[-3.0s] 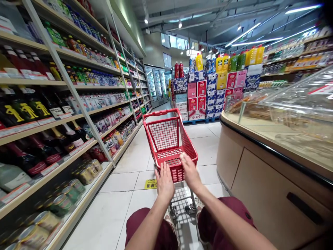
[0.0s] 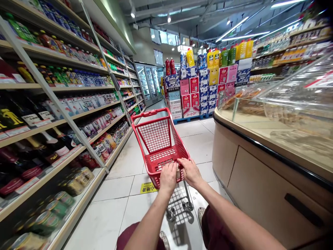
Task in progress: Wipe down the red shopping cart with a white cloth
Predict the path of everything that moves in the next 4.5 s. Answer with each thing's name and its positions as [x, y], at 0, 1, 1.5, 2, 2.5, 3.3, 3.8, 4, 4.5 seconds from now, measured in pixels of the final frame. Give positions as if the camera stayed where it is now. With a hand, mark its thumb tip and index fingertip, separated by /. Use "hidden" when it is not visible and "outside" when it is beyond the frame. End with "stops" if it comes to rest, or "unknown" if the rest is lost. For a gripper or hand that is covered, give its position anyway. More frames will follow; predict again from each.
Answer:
red shopping cart: [161, 150] [163, 151] [164, 154] [159, 161] [161, 161] [163, 157] stops
white cloth: hidden [163, 177] [181, 166] [153, 160] [135, 158] [153, 157] [151, 152] [154, 152] [187, 149]
left hand: [173, 171]/[176, 164] [161, 178]/[164, 176] [179, 170]/[182, 164] [155, 161]/[157, 159] [138, 162]/[142, 156] [151, 156]/[154, 154] [152, 164]/[149, 150] [150, 164]/[148, 151] [159, 166]/[160, 152]
right hand: [184, 168]/[176, 160] [185, 173]/[180, 167] [200, 162]/[196, 159] [201, 167]/[198, 167] [200, 165]/[197, 163] [189, 160]/[187, 155] [153, 159]/[150, 151] [164, 156]/[157, 150] [190, 156]/[182, 150]

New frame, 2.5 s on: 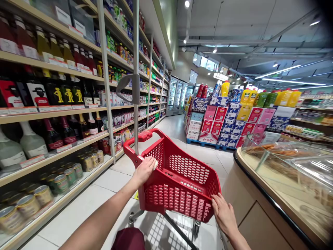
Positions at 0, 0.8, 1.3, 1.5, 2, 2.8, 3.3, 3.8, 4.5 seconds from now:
red shopping cart: [174, 177] [178, 174] [180, 173] [180, 171] [177, 172] [175, 170] [176, 169] [176, 170] [175, 172]
white cloth: [155, 165] [170, 171] [170, 166] [173, 166] [202, 178] [195, 174] [191, 172] [199, 175] [164, 162]
left hand: [157, 169]/[161, 165] [169, 169]/[172, 168] [168, 177]/[170, 163] [167, 176]/[169, 163] [172, 181]/[177, 169] [185, 188]/[189, 175] [179, 183]/[180, 170] [165, 178]/[167, 165] [150, 173]/[155, 160]
right hand: [211, 200]/[208, 196] [201, 189]/[200, 183] [171, 173]/[170, 164] [180, 175]/[176, 166] [203, 186]/[197, 176] unknown

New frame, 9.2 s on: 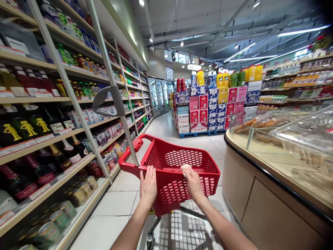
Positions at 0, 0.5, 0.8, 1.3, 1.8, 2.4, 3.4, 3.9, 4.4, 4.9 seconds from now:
red shopping cart: [172, 172] [171, 171] [171, 172] [170, 173] [170, 174] [171, 183] [170, 194] [180, 196] [178, 194] [178, 194]
white cloth: [185, 168] [208, 168] [203, 169] [218, 171] [198, 171] [185, 178] [153, 183] [151, 187] [172, 188] [195, 189]
left hand: [152, 181]/[156, 168] [163, 183]/[165, 170] [163, 185]/[166, 171] [166, 186]/[167, 173] [167, 190]/[167, 175] [164, 205]/[167, 183] [136, 209]/[142, 186] [140, 202]/[144, 182] [153, 205]/[159, 185] [165, 210]/[166, 188]
right hand: [185, 177]/[178, 169] [206, 176]/[200, 169] [206, 178]/[200, 170] [215, 178]/[211, 171] [203, 180]/[197, 173] [188, 189]/[181, 180] [164, 192]/[158, 181] [153, 186]/[148, 177] [182, 193]/[175, 186] [208, 197]/[200, 188]

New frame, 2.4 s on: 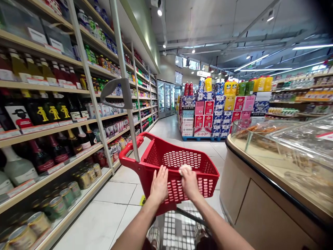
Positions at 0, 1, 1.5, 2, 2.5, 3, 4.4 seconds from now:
red shopping cart: [171, 171] [170, 179] [178, 182] [177, 180] [177, 180] [176, 180] [175, 184]
white cloth: [184, 169] [156, 169] [154, 171] [172, 175] [192, 180] [197, 180] [144, 168]
left hand: [164, 187]/[168, 171] [140, 186]/[147, 169] [144, 181]/[148, 166] [154, 185]/[161, 170] [164, 191]/[167, 174] [176, 196]/[179, 180] [137, 179]/[140, 168]
right hand: [186, 178]/[181, 171] [165, 177]/[160, 168] [155, 170]/[152, 163] [180, 181]/[175, 174] [203, 187]/[197, 179] [204, 189]/[198, 180] [153, 171]/[148, 162]

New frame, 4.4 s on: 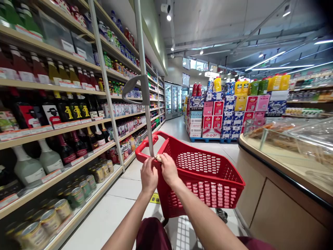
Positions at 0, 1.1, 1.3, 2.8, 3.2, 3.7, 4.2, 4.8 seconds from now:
white cloth: [159, 158] hidden hidden [190, 187] [176, 176] [158, 172] [169, 176] [204, 192]
left hand: [153, 167]/[156, 158] [187, 184]/[192, 171] [193, 187]/[198, 174] [181, 193]/[183, 177] [165, 190]/[168, 175] [151, 188]/[151, 172] [158, 186]/[161, 170] [193, 191]/[198, 175]

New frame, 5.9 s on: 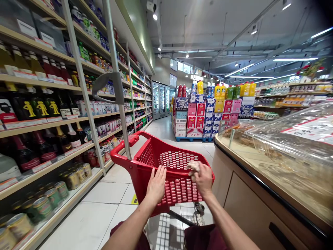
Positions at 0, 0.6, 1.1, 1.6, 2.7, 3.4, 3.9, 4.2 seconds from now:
white cloth: [193, 168] [195, 172] [178, 169] [175, 168] [164, 168] [156, 165] [189, 169] [184, 169]
left hand: [163, 182]/[166, 169] [164, 185]/[165, 169] [157, 183]/[159, 168] [157, 185]/[160, 169] [137, 181]/[140, 164] [146, 180]/[149, 165] [161, 182]/[163, 169] [173, 185]/[174, 172]
right hand: [196, 173]/[196, 163] [198, 177]/[193, 167] [191, 177]/[184, 168] [184, 178]/[177, 170] [167, 175]/[161, 165] [166, 176]/[158, 167] [193, 179]/[186, 169] [195, 182]/[187, 170]

